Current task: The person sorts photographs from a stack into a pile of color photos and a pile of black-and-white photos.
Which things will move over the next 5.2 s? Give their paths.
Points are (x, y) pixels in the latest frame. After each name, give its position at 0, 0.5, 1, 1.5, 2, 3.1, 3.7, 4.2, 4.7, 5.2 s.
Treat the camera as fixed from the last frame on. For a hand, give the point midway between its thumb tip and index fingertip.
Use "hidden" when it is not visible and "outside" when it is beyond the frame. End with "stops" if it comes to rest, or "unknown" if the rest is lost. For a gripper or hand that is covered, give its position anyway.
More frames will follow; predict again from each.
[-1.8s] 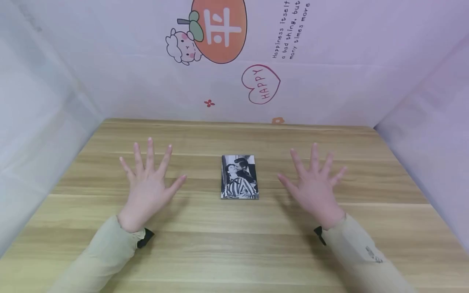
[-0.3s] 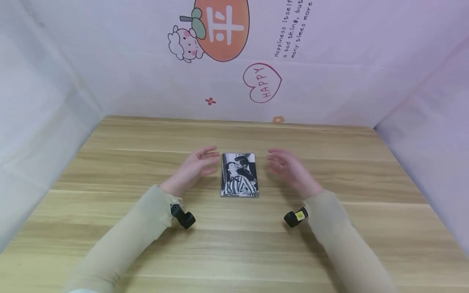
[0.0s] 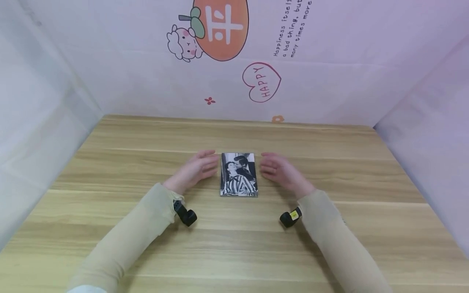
black-and-white photo of a couple, one in a striped shirt: (238, 174) (238, 174) (238, 174) (239, 173) (241, 167) (275, 177) (293, 178) (301, 178) (305, 180) (306, 182)
left hand: (220, 155) (219, 160) (223, 163) (226, 162) (229, 162) (262, 172) (279, 177) (288, 176) (291, 187) (295, 188)
right hand: (269, 156) (266, 158) (267, 157) (265, 157) (266, 156) (295, 171) (312, 172) (316, 175) stops

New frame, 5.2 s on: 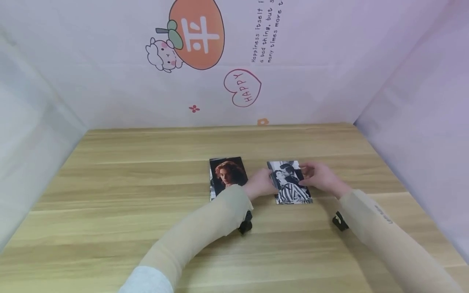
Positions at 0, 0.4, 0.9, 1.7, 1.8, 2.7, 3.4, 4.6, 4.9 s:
color portrait photo of a red-haired woman: (229, 177) (229, 177) (229, 177) (229, 177) (229, 177) (225, 179) (225, 180) (222, 178) (219, 178)
left hand: (281, 188) (277, 175) (263, 174) (223, 172) (221, 173) (216, 175) (217, 177) (215, 175) (212, 174)
right hand: (304, 174) (300, 169) (281, 167) (258, 171) (256, 171) (248, 175) (247, 175) (246, 168) (244, 167)

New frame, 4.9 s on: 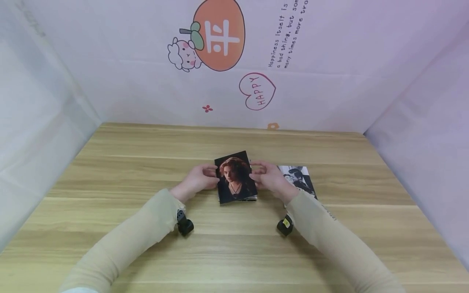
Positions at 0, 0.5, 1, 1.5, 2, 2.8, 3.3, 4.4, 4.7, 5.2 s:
color portrait photo of a red-haired woman: (235, 177) (224, 173) (201, 171) (181, 173) (175, 177) stops
left hand: (223, 174) (211, 169) (188, 166) (170, 169) (165, 173) (166, 177) (166, 178) (167, 172) (172, 170) (190, 172)
right hand: (254, 169) (245, 168) (223, 168) (203, 171) (196, 173) (194, 177) (194, 178) (192, 176) (198, 171) (214, 174)

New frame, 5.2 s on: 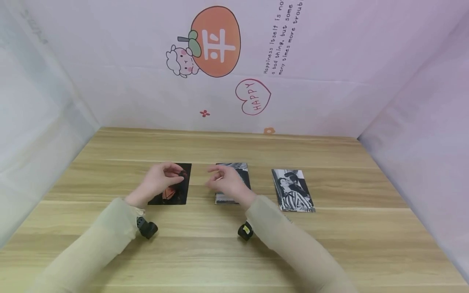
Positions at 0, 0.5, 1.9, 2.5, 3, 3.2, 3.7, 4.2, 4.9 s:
left hand: (187, 175) (203, 176) (220, 176) (220, 179) (223, 184) (223, 183) (224, 181) (225, 181) (228, 184)
right hand: (211, 177) (230, 172) (252, 173) (251, 174) (251, 175) (251, 175) (251, 175) (252, 175) (256, 176)

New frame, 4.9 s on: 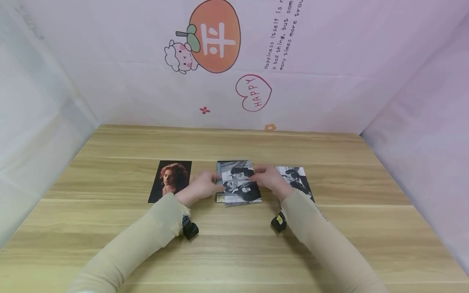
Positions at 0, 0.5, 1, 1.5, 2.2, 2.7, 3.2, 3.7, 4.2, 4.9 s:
black-and-white photo of two people by window blinds: (240, 182) (239, 176) (247, 174) (267, 176) (287, 180) (294, 184) stops
left hand: (228, 182) (229, 176) (236, 173) (255, 178) (275, 183) (284, 189) (285, 196) stops
right hand: (257, 173) (258, 171) (267, 169) (286, 173) (305, 176) (311, 180) (312, 185) (313, 186) (312, 186) (310, 183)

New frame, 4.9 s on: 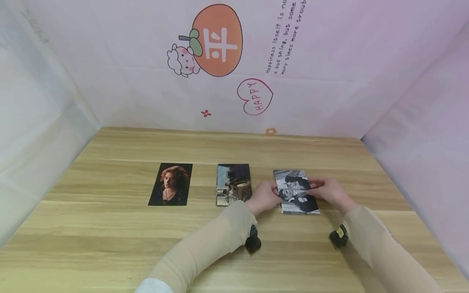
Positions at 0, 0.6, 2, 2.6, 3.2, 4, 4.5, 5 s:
left hand: (283, 199) (285, 193) (263, 177) (235, 175) (221, 173) (224, 178) (225, 186) (225, 179)
right hand: (311, 187) (312, 186) (278, 177) (265, 177) (260, 176) (257, 179) stops

